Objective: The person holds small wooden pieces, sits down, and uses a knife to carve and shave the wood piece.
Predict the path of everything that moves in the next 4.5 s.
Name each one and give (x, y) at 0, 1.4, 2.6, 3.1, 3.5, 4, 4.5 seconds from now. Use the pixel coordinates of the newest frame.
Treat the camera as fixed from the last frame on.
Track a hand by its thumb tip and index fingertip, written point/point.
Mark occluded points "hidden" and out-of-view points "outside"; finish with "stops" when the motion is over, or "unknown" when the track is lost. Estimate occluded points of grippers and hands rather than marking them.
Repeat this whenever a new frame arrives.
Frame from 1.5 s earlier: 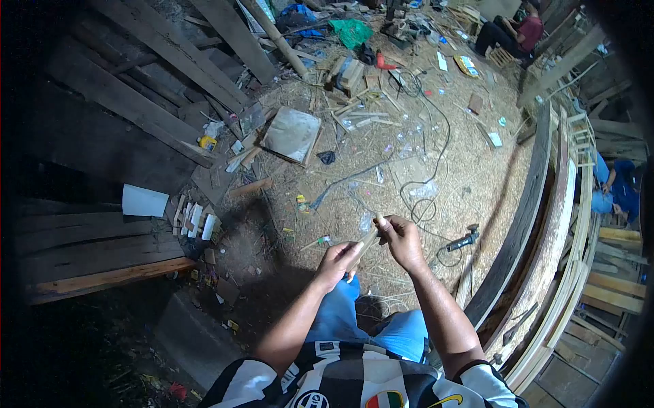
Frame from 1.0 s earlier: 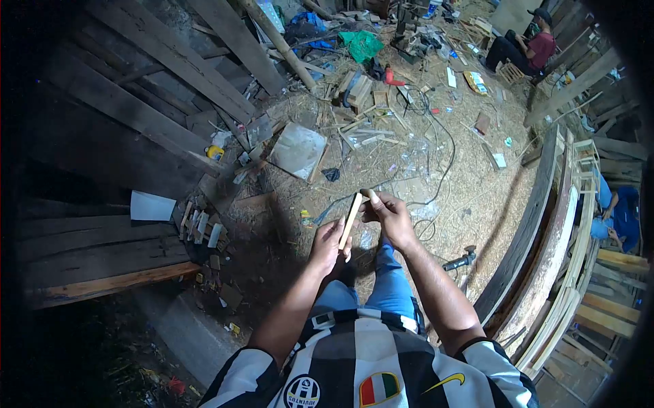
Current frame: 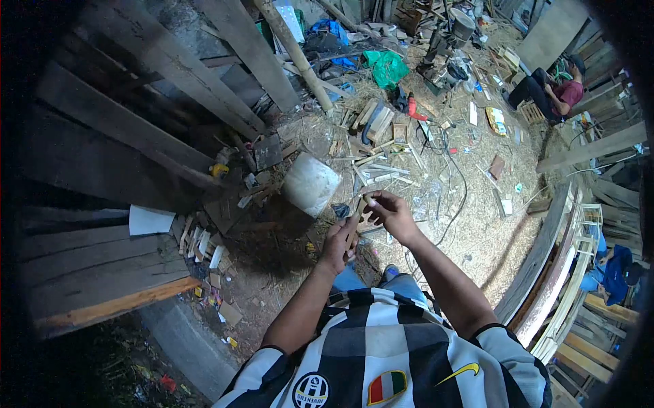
small wooden stick: (355, 222) (381, 91) (374, 100) (368, 102) (366, 103) (364, 102) (373, 117)
machete with dark handle: (371, 122) (371, 122) (371, 122) (375, 118) (369, 121) (373, 117) (400, 129)
left hand: (351, 218)/(360, 222) (380, 86)/(385, 99) (372, 98)/(371, 107) (369, 97)/(371, 105) (367, 98)/(370, 106) (364, 99)/(368, 107) (375, 112)/(378, 119)
right hand: (371, 200)/(365, 200) (390, 85)/(387, 88) (378, 103)/(379, 106) (363, 127)/(375, 124) (359, 133)/(371, 131) (361, 132)/(372, 131) (385, 137)/(390, 140)

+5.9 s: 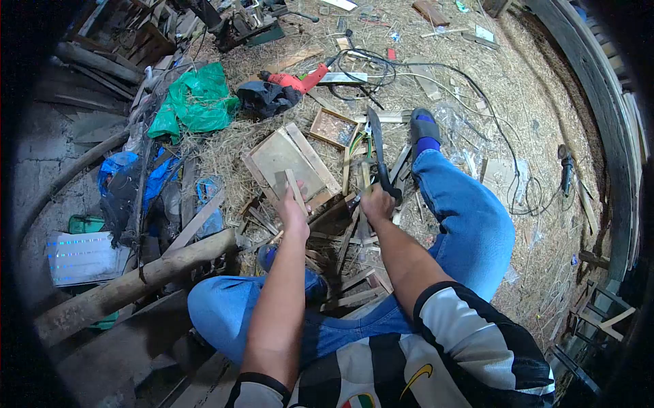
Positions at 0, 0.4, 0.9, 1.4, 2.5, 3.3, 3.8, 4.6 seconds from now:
small wooden stick: (295, 192) (297, 195) (294, 191) (291, 185) (290, 176) (279, 163) (236, 189) (184, 246)
machete with dark handle: (379, 151) (379, 150) (381, 165) stops
left hand: (287, 182)/(302, 181) (287, 185)/(302, 184) (284, 181)/(297, 174) (280, 175)/(292, 169) (283, 171)/(294, 165) (287, 166)/(285, 156) (219, 186)/(237, 172) (160, 248)/(186, 216)
right hand: (367, 192)/(374, 191) (382, 173)/(389, 165) (351, 214)/(351, 206) (352, 216)/(350, 204) (360, 202)/(363, 197) (364, 201)/(366, 203) (363, 195)/(364, 191) (349, 211)/(340, 200)

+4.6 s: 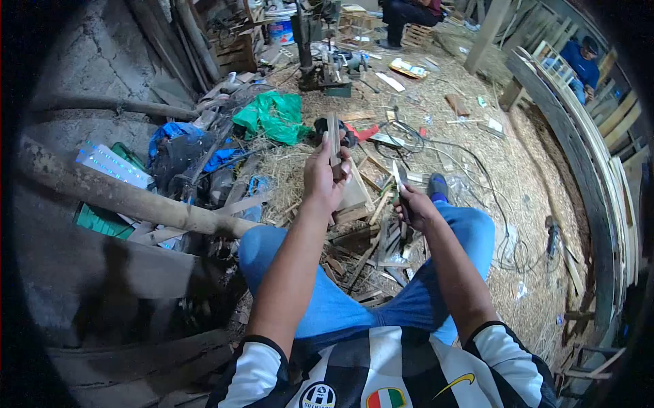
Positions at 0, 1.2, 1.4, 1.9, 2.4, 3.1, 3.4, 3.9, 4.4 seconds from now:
small wooden stick: (334, 145) (347, 139) (357, 128) (359, 129) (366, 132) (374, 143) (374, 143) (378, 145) (374, 152)
small carving knife: (400, 188) (357, 136) (361, 130) (362, 130) (373, 131) (368, 152) (368, 152) (379, 147) (382, 141)
left hand: (325, 136)/(343, 133) (337, 136)/(362, 142) (350, 128)/(374, 136) (351, 127)/(368, 139) (356, 129)/(373, 147) (362, 138)/(381, 157) (366, 138)/(382, 159) (370, 144)/(383, 162) (368, 148)/(380, 165)
right hand: (401, 188)/(394, 185) (379, 144)/(390, 144) (383, 136)/(394, 134) (380, 133)/(391, 129) (389, 141)/(397, 131) (386, 153)/(393, 147) (389, 147)/(393, 147) (399, 145)/(402, 143) (403, 144)/(405, 145)

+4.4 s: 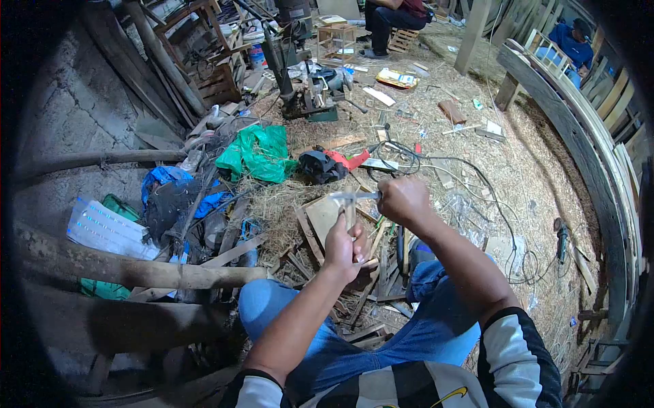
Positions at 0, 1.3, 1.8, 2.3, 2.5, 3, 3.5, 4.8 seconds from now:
small wooden stick: (350, 216) (356, 220) (359, 224) (367, 225) (370, 241) (358, 222) (363, 223) (344, 233)
small carving knife: (362, 196) (352, 225) (369, 208) (362, 212) (426, 160) (355, 219) (361, 211) (405, 187)
left hand: (344, 211)/(358, 232) (348, 218)/(363, 237) (350, 218)/(365, 239) (358, 217)/(370, 239) (363, 235)/(372, 260) (349, 220)/(366, 234) (354, 218)/(369, 236) (329, 228)/(350, 248)
right hand: (386, 197)/(389, 197) (372, 225)/(380, 221) (392, 205)/(395, 203) (386, 205)/(387, 206) (437, 169)/(439, 170) (376, 223)/(383, 217) (384, 208)/(385, 207) (415, 192)/(416, 192)

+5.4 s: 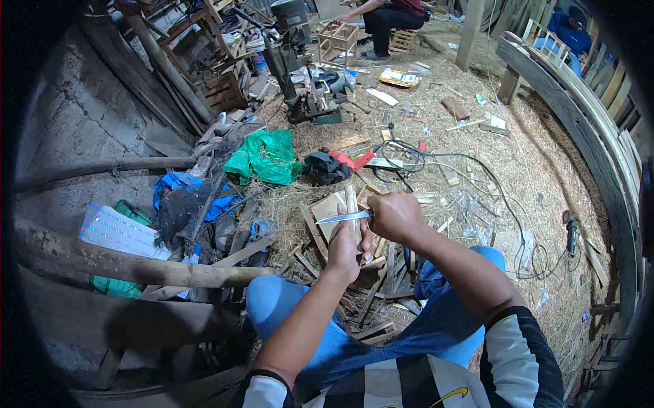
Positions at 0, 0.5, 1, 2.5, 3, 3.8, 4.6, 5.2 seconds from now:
small wooden stick: (354, 215) (356, 218) (353, 221) (353, 229) (363, 231) (360, 224) stops
small carving knife: (352, 216) (354, 211) (364, 205) (368, 208) (370, 209) (354, 208) (369, 205) (353, 214)
left hand: (348, 212)/(364, 225) (345, 213)/(367, 230) (343, 214)/(360, 232) (345, 222)/(360, 240) (358, 220)/(366, 239) (352, 214)/(371, 223) (352, 215)/(367, 234) (349, 216)/(367, 230)
right hand: (369, 218)/(381, 213) (376, 211)/(380, 209) (389, 205)/(392, 205) (392, 208)/(395, 209) (390, 205)/(394, 205) (376, 211)/(382, 207) (392, 203)/(395, 204) (377, 219)/(381, 215)

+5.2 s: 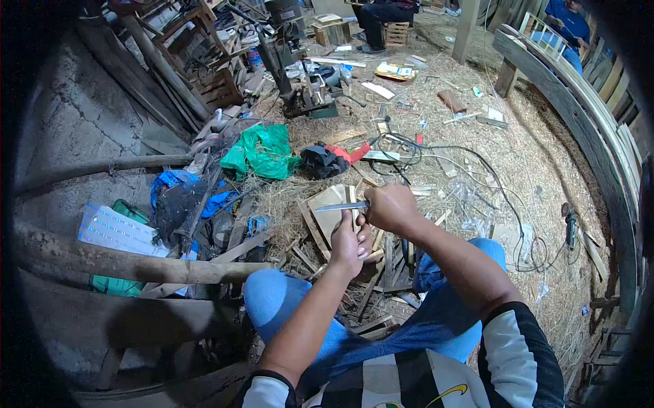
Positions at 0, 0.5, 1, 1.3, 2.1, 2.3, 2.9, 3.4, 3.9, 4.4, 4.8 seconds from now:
small wooden stick: (354, 214) (359, 217) (346, 215) (353, 217) (351, 222) (363, 225) (355, 219) stops
small carving knife: (348, 206) (352, 204) (375, 186) (346, 206) (363, 198) (356, 205) (355, 202) (352, 207) (360, 201) stops
left hand: (343, 208)/(362, 222) (349, 208)/(365, 228) (335, 207)/(353, 228) (342, 209)/(358, 232) (342, 212)/(353, 234) (355, 213)/(365, 237) (343, 210)/(364, 227) (351, 213)/(369, 229) (346, 213)/(364, 229) (342, 215)/(360, 230) (352, 218)/(367, 235)
right hand: (372, 210)/(377, 206) (376, 202)/(380, 202) (391, 193)/(393, 193) (373, 207)/(377, 205) (387, 197)/(390, 198) (380, 200)/(383, 200) (378, 203)/(382, 200) (375, 203)/(378, 201) (384, 200)/(387, 199) stops

